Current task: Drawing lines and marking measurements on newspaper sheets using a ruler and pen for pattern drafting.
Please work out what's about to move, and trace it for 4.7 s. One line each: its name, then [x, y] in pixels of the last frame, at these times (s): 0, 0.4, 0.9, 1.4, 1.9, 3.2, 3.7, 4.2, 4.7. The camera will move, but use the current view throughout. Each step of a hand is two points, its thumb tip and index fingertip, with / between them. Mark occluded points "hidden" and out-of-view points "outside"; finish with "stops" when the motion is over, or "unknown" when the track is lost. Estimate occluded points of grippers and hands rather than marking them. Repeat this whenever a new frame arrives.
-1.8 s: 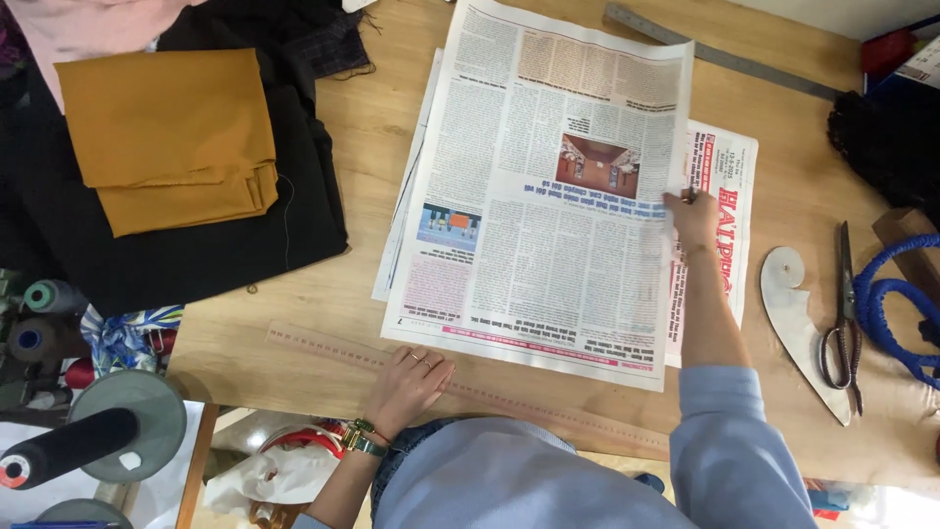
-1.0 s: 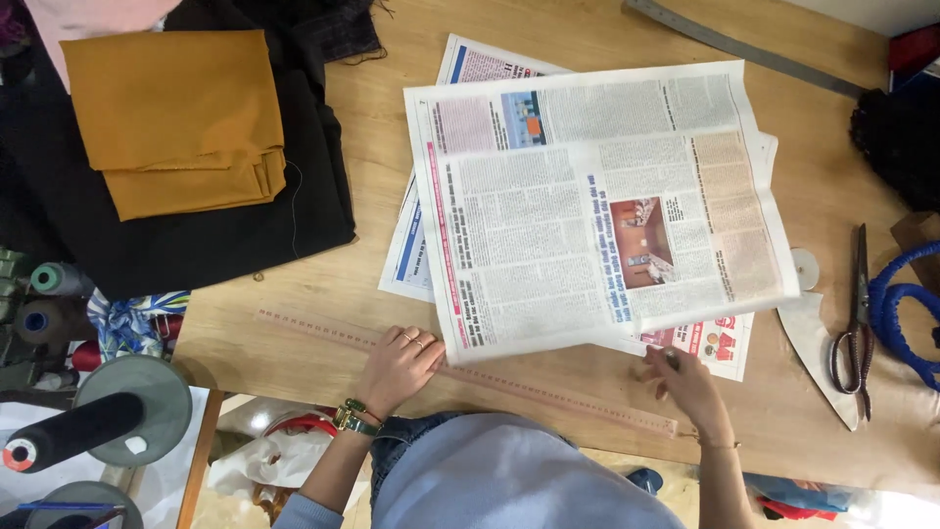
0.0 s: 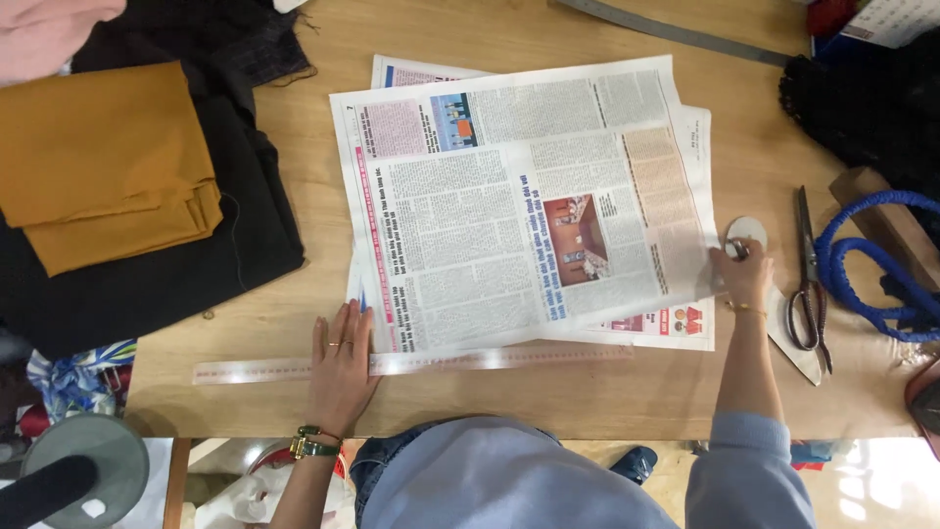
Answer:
newspaper sheet with articles and logo ads: [529, 206] [566, 231] [562, 201] [547, 217] [552, 221] [532, 226] stops
clear ruler with red markings: [416, 363] [415, 365] [412, 374] [415, 381] [409, 389] [479, 337] [473, 343] [481, 347] [484, 348]
black pen: [739, 250] [758, 316] [739, 320] [739, 312] [737, 327] [528, 341] [531, 345] [539, 353] [541, 354]
left hand: [388, 360]/[371, 309] [387, 366]/[364, 319] [386, 377]/[366, 326] [392, 379]/[366, 344] [386, 388]/[372, 347] [421, 397]/[409, 358] [391, 403]/[374, 365] stops
right hand: [711, 249]/[730, 240] [745, 315]/[750, 303] [725, 317]/[726, 307] [721, 312]/[722, 302] [716, 320]/[722, 307] [489, 345]/[486, 325] [493, 348]/[489, 329] [499, 354]/[499, 333] [498, 354]/[499, 334]

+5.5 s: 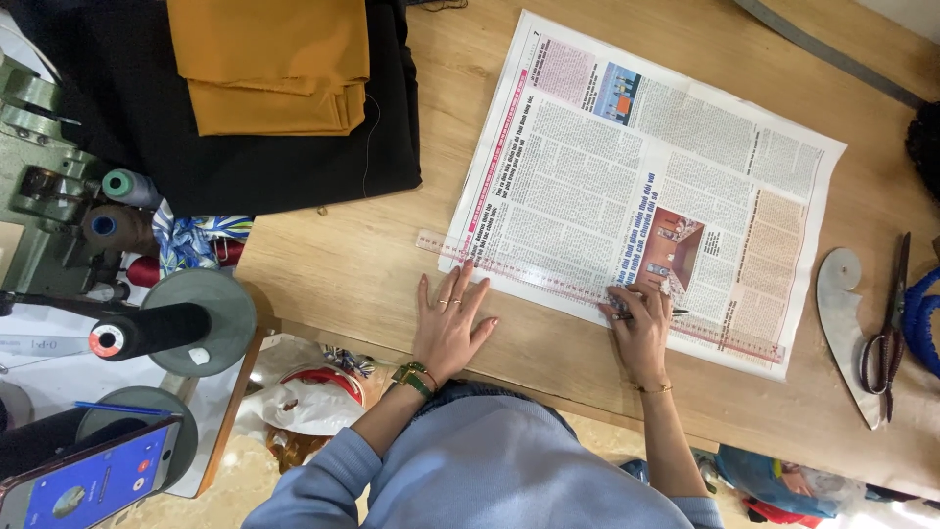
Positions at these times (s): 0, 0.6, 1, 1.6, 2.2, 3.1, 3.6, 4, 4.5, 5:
newspaper sheet with articles and logo ads: [643, 200] [643, 200] [643, 200] [643, 200] [643, 200] [643, 200] [646, 219] [646, 229] [644, 216] outside
clear ruler with red markings: [599, 297] [598, 298] [598, 296] [606, 291] [624, 294] [904, 275] [913, 249] stops
black pen: [649, 313] [649, 311] [648, 310] [656, 309] [674, 306] [911, 282] [890, 200] [809, 110] [831, 106] [826, 232]
left hand: [496, 318]/[487, 281] [495, 317]/[487, 280] [496, 317]/[487, 280] [501, 317]/[494, 283] [510, 299]/[509, 274] [581, 237]/[578, 224] [600, 93]/[609, 60] [592, 73]/[598, 64] [586, 36]/[594, 39] outside
right hand: [603, 306]/[611, 290] [601, 306]/[609, 290] [599, 306]/[609, 290] [600, 303]/[615, 286] [615, 300]/[627, 290] [897, 275]/[891, 258] [857, 180]/[862, 164] [769, 124]/[779, 90] [810, 106]/[805, 100] unknown

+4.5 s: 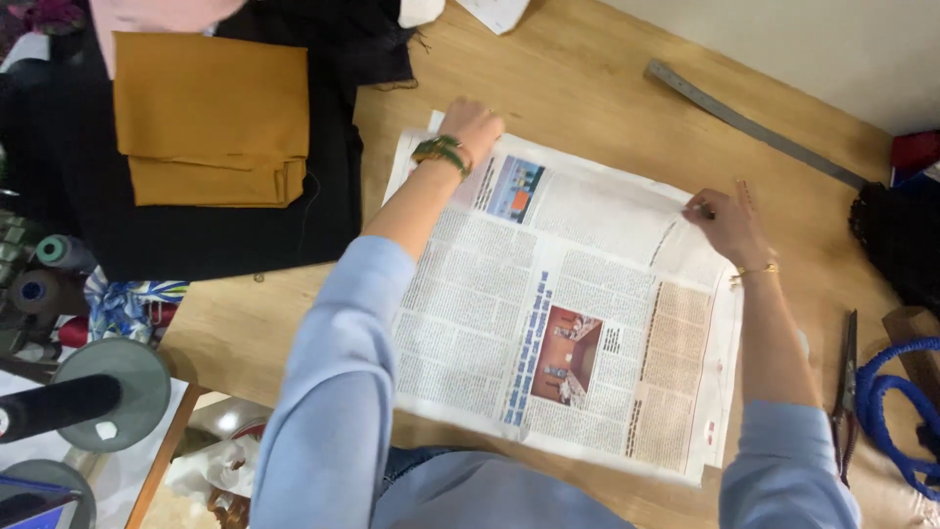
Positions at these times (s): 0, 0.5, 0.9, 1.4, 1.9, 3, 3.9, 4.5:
newspaper sheet with articles and logo ads: [558, 301] [666, 137] [580, 226] [561, 272] stops
clear ruler with red markings: [746, 203] [746, 203] [746, 203] [746, 203] [787, 370] [503, 363] [509, 360] [511, 362]
black pen: [711, 215] [702, 341] [694, 462] [724, 436] [806, 393] [590, 367] [581, 394] [579, 396]
left hand: [482, 140]/[489, 143] [562, 95]/[564, 77] [443, 340]/[448, 347] [470, 389]/[471, 351] [476, 391]/[476, 351] [478, 386]/[487, 367] [475, 381]/[483, 363] [474, 382]/[477, 355]

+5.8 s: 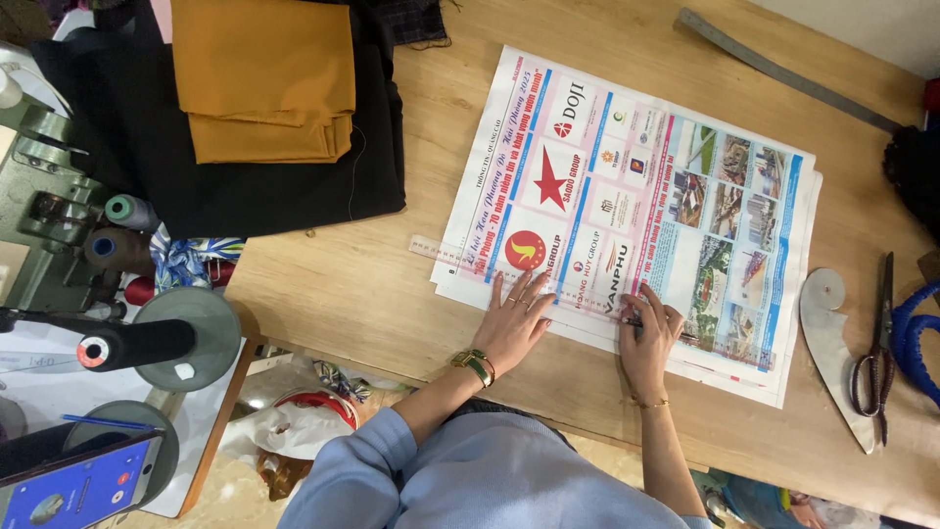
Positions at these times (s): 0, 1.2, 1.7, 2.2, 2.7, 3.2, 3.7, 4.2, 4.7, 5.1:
clear ruler with red markings: [590, 304] [579, 299] [579, 299] [583, 298] [578, 310] [552, 318] [457, 308] [522, 294] [608, 314] [590, 303]
black pen: [655, 328] [782, 358] [796, 344] [792, 338] [799, 332] [802, 331] [794, 302] [817, 300] [683, 333] [671, 321]
left hand: [549, 320]/[554, 296] [549, 317]/[553, 290] [545, 313]/[551, 289] [546, 317]/[556, 293] [557, 318]/[550, 284] [547, 329]/[549, 308] [466, 312]/[449, 291] [516, 309]/[516, 284] [587, 320]/[601, 293] [537, 352]/[543, 311]
right hand: [628, 317]/[626, 300] [753, 321]/[770, 315] [762, 303]/[797, 307] [760, 297]/[780, 304] [764, 298]/[792, 305] [766, 299]/[783, 302] [770, 300]/[778, 297] [787, 281]/[816, 274] [629, 332]/[637, 309] [616, 327]/[621, 300]

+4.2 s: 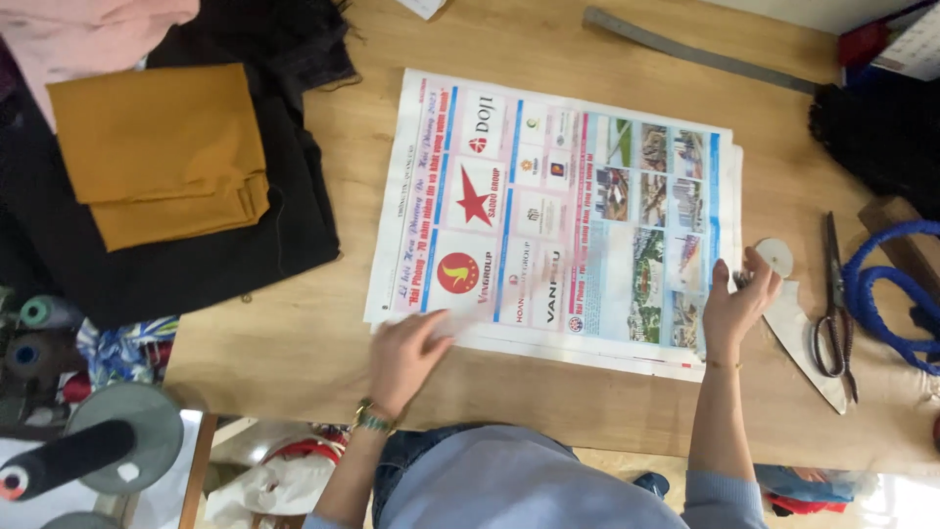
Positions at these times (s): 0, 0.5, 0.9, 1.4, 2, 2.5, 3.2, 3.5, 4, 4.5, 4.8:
clear ruler with red markings: [455, 323] [551, 325] [531, 318] stops
black pen: [746, 279] [625, 333] [612, 323] [598, 330] [599, 339] [601, 338] stops
left hand: [452, 339]/[447, 315] [532, 334]/[540, 305] [485, 376]/[484, 335] [476, 376]/[468, 330] stops
right hand: [716, 265]/[741, 254] [575, 340]/[578, 315] [562, 336]/[561, 309] [546, 335]/[552, 312] [555, 334]/[553, 314] [573, 336]/[556, 316] [575, 333]/[560, 313] [567, 328]/[565, 310] stops

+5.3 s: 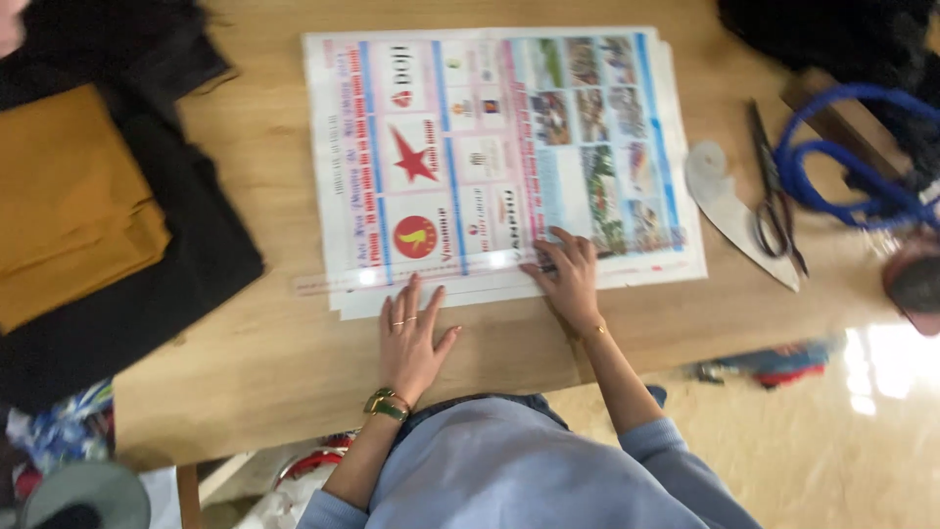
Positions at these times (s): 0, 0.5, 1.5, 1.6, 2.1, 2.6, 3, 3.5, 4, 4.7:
black pen: [566, 263] [561, 265] [572, 261] [574, 267] [683, 301] [734, 276] [735, 261] [721, 260] [719, 261] [711, 258]
left hand: [456, 329]/[441, 289] [458, 329]/[440, 289] [460, 328]/[442, 288] [460, 328]/[442, 287] [461, 312]/[435, 274] [642, 267]/[660, 249] [653, 259]/[667, 248] [657, 252]/[672, 246] [655, 253]/[672, 248] [639, 266]/[652, 248]
right hand: [522, 264]/[535, 243] [519, 265]/[534, 244] [521, 269]/[532, 248] [520, 269]/[531, 248] [685, 284]/[675, 264] [788, 285]/[732, 253] [719, 247]/[719, 248] [709, 243]/[704, 253] [708, 242]/[704, 252] [685, 240]/[690, 247]

